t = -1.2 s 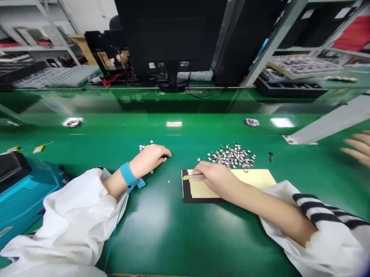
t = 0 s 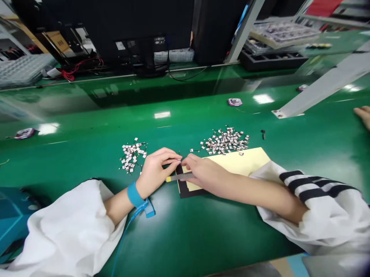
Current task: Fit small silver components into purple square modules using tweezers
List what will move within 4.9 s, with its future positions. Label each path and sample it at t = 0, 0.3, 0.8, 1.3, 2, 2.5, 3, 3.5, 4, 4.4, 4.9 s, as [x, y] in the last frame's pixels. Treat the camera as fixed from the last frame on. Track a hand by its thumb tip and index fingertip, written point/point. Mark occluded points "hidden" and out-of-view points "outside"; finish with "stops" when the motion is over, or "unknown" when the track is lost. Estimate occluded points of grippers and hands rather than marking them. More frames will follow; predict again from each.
metal tweezers with yellow end: [182, 177] [201, 145] [198, 149] [200, 148] [198, 149] [197, 149] [196, 150] [198, 145] [196, 148] [228, 117] [219, 106]
purple square module: [235, 102] [235, 102] [235, 102] [235, 102] [235, 102] [235, 102] [235, 102] [235, 102] [235, 102] [235, 102] [209, 111]
left hand: [180, 161]/[182, 159] [178, 161]/[178, 151] [179, 164]/[179, 156] [180, 165]/[180, 158] [180, 166]/[180, 159] [181, 166]/[181, 160] [181, 166]/[181, 160] [181, 166]/[178, 158] [182, 166]/[184, 159] [161, 142]/[164, 138] [191, 162]/[192, 151]
right hand: [184, 177]/[184, 168] [184, 158]/[186, 160] [182, 162]/[185, 165] [183, 163]/[184, 164] [183, 163]/[184, 165] [183, 163]/[185, 166] [183, 165]/[185, 165] [182, 163]/[189, 164] [182, 162]/[188, 160] [220, 123]/[224, 124] [209, 123]/[215, 118]

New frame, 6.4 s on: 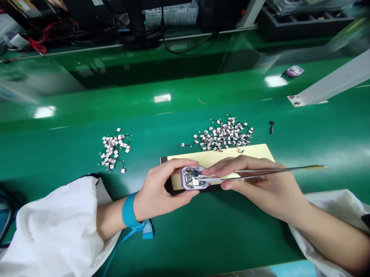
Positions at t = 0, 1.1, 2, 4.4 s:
metal tweezers with yellow end: [257, 173] [270, 195] [272, 193] [254, 223]
purple square module: [195, 178] [197, 182] [198, 185] [198, 195]
left hand: [195, 191]/[196, 164] [199, 199]/[188, 193] [203, 204]/[197, 200] [206, 216]/[197, 200]
right hand: [221, 186]/[218, 179] [215, 199]/[221, 192] [217, 199]/[225, 195] [238, 223]/[231, 224]

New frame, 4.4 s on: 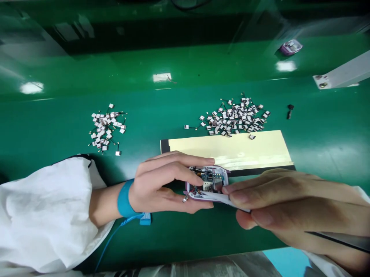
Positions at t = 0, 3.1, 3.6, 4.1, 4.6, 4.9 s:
metal tweezers with yellow end: [283, 222] [220, 137] [319, 126] [296, 156] [324, 198] [343, 191]
purple square module: [206, 183] [53, 69] stops
purple square module: [291, 48] [219, 151] [214, 156] [214, 159] [223, 159] [226, 158]
left hand: [214, 206]/[205, 189] [174, 154]/[195, 111] [212, 174]/[221, 126] [208, 169]/[220, 138] [220, 173]/[220, 165] [220, 176]/[214, 174]
right hand: [253, 217]/[256, 223] [210, 152]/[227, 145] [303, 119]/[272, 150] [235, 167]/[237, 155] [251, 199]/[254, 181] [252, 189]/[268, 173]

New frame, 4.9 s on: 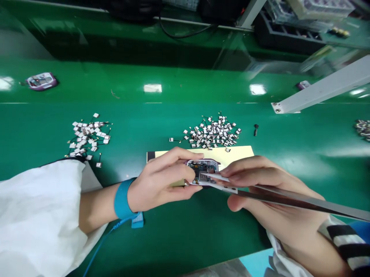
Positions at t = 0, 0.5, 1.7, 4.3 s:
metal tweezers with yellow end: [280, 199] hidden [285, 213] [260, 194]
purple square module: [203, 171] [206, 174] [206, 184] [91, 34]
left hand: [198, 187]/[193, 186] [202, 192]/[191, 183] [204, 206]/[199, 192] [96, 66]/[87, 61]

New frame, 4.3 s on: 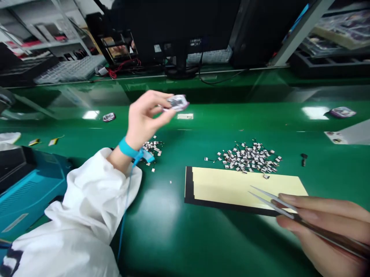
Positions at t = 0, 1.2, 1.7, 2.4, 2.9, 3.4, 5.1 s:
metal tweezers with yellow end: [306, 224] [283, 198] [204, 225] [204, 219] [202, 222] [202, 223] [206, 217]
purple square module: [177, 102] hidden [108, 119] stops
left hand: [177, 115]/[172, 113] [155, 117]/[156, 116] [196, 168]/[206, 171] [204, 176]/[211, 177] [173, 201]/[187, 200] [175, 205]/[186, 205] [155, 217]/[171, 208]
right hand: [277, 216]/[290, 213] [253, 191]/[248, 194] [197, 203]/[195, 197] [200, 202]/[199, 197] [200, 203]/[199, 200] stops

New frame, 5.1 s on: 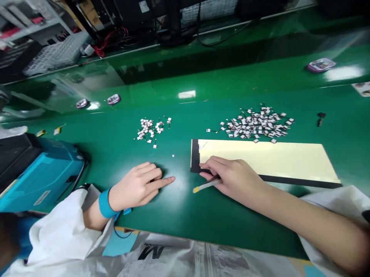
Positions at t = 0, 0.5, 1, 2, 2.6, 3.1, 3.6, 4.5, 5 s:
metal tweezers with yellow end: [208, 184] hidden hidden [201, 187] [205, 182] [255, 143] [246, 145] [282, 108] [285, 57]
purple square module: [321, 65] [321, 65] [321, 65] [321, 65] [321, 65] [321, 65] [321, 65] [321, 65] [277, 64]
small silver component: [201, 148] [201, 148] [201, 148] hidden hidden [213, 149] [212, 151] hidden hidden
left hand: [159, 187]/[173, 179] [75, 256]/[85, 246] [71, 265]/[67, 273] [208, 150]/[213, 149] [210, 153]/[215, 152] [212, 153]/[217, 145] [214, 154]/[216, 148] [203, 134]/[205, 114] [203, 135]/[205, 118]

